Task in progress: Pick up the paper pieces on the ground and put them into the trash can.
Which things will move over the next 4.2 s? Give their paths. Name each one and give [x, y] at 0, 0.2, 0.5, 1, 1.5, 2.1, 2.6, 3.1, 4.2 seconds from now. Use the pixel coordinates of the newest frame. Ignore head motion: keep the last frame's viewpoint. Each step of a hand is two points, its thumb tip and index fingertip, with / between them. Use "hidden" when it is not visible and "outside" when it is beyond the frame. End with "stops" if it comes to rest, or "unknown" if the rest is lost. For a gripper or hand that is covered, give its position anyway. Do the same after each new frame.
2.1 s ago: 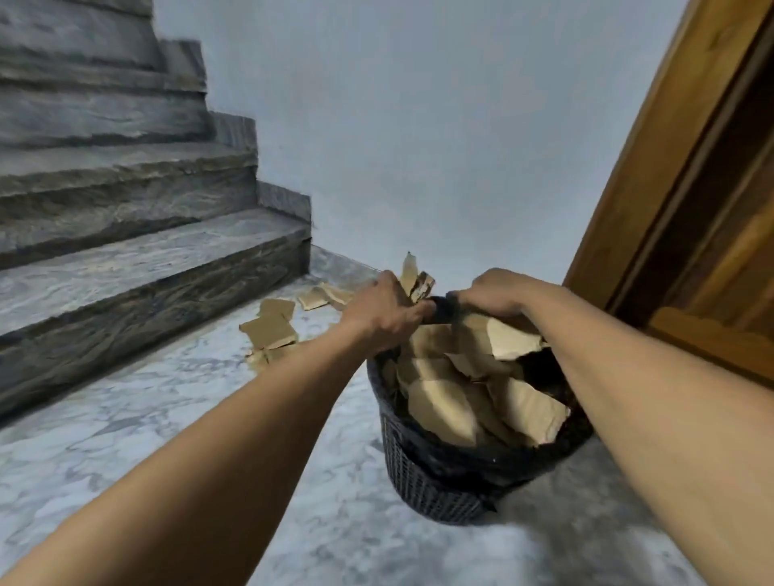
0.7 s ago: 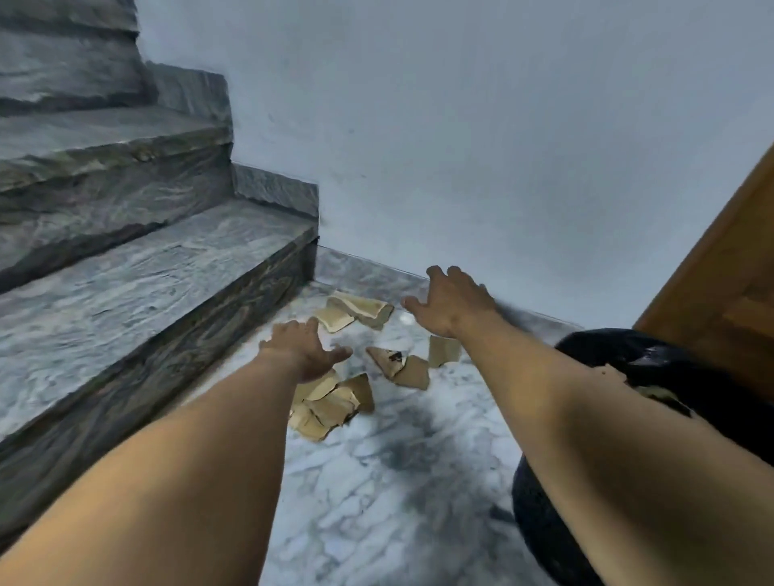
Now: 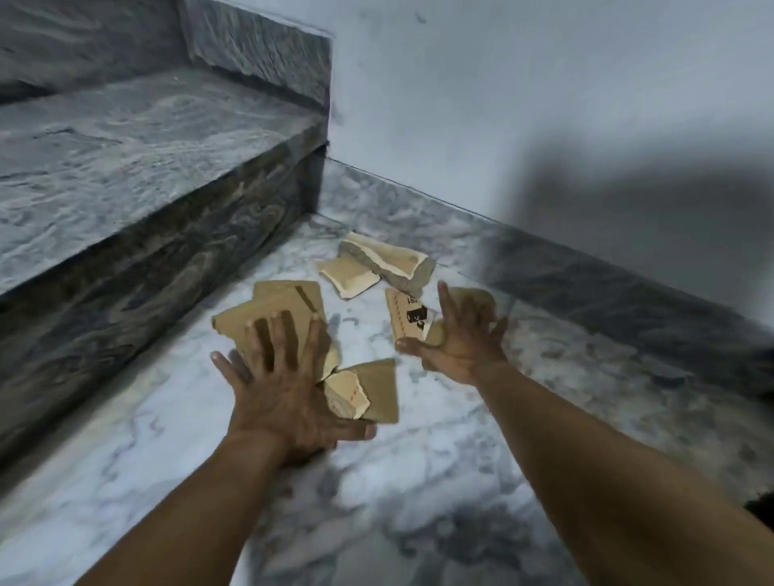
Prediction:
bunch of plain brown cardboard pieces: [302, 353] [291, 323] [289, 311] [275, 309] [274, 343] [248, 412] [272, 441] [289, 431] [312, 460]
bunch of printed cardboard pieces: [414, 308] [374, 281] [355, 268] [405, 295] [431, 335] [411, 420] [405, 422] [404, 424] [457, 470]
left hand: [378, 427]/[312, 313] [355, 380]/[293, 278] [351, 341]/[295, 284] [329, 320]/[300, 297] [319, 358]/[290, 310] [273, 447]/[293, 383] [309, 480]/[292, 352] [303, 454]/[283, 363] [314, 473]/[292, 451]
right hand: [399, 341]/[443, 281] [359, 317]/[389, 252] [321, 277]/[354, 243] [396, 306]/[395, 270] [412, 353]/[439, 333] [384, 471]/[433, 432] [382, 467]/[432, 439] [384, 468]/[434, 436] [441, 534]/[500, 498]

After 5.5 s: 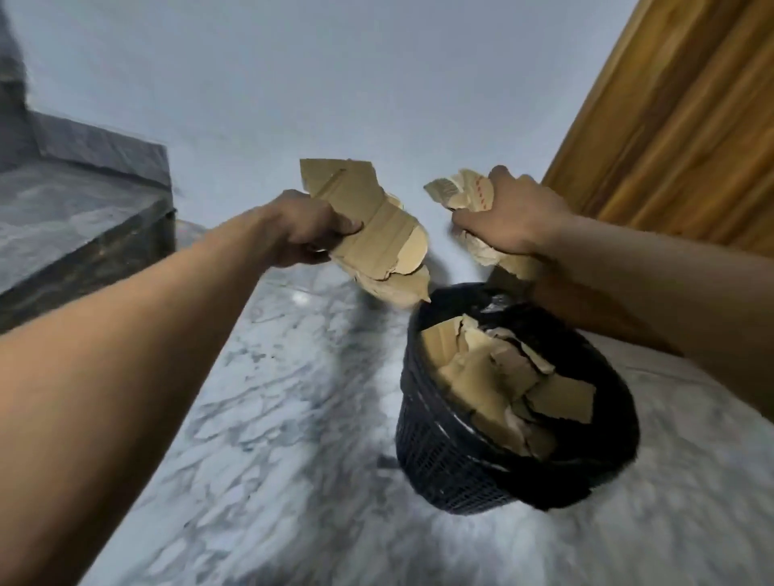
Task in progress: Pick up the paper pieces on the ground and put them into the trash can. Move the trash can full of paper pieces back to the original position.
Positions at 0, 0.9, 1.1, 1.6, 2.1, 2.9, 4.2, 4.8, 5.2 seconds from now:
black trash can with liner: [508, 405] [508, 405] [508, 405] [462, 385] [619, 335] hidden hidden hidden hidden
bunch of plain brown cardboard pieces: [369, 230] [467, 364] [456, 366] stops
bunch of printed cardboard pieces: [474, 211] [539, 365] [527, 380] stops
left hand: [358, 228]/[336, 221] [485, 303]/[470, 300] [464, 302]/[450, 261] [447, 330]/[456, 311] [704, 161]/[718, 138] unknown
right hand: [454, 212]/[492, 187] [542, 316]/[575, 318] [590, 327]/[604, 338] [605, 393]/[623, 367] outside unknown

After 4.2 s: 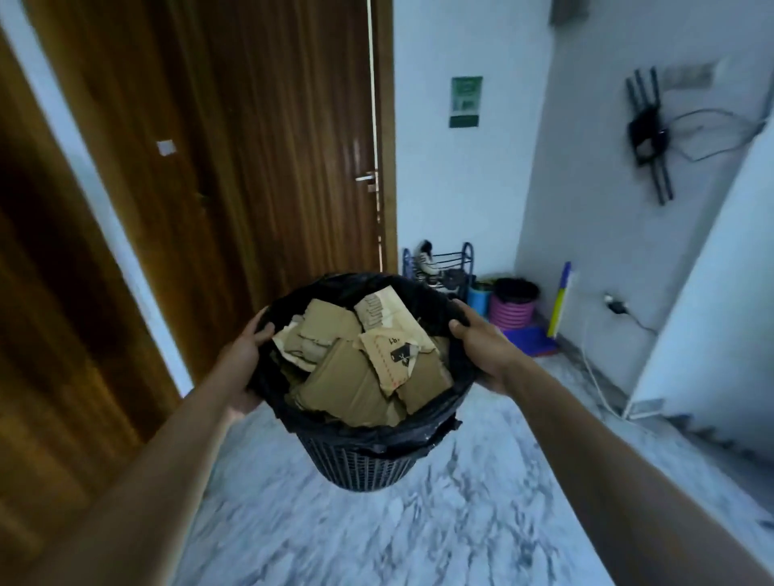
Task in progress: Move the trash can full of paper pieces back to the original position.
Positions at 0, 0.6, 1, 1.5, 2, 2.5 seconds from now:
black trash can with liner: [365, 381] [450, 276] [499, 265] [532, 294] [548, 341] [565, 362]
left hand: [275, 320]/[279, 306] [415, 228]/[420, 224] [479, 227]/[484, 223] [520, 261]/[524, 264] [541, 313]/[546, 317] [552, 333]/[555, 336]
right hand: [453, 324]/[447, 302] [509, 254]/[512, 244] [549, 256]/[558, 251] [568, 293]/[578, 290] [575, 346]/[582, 344] [587, 367]/[597, 365]

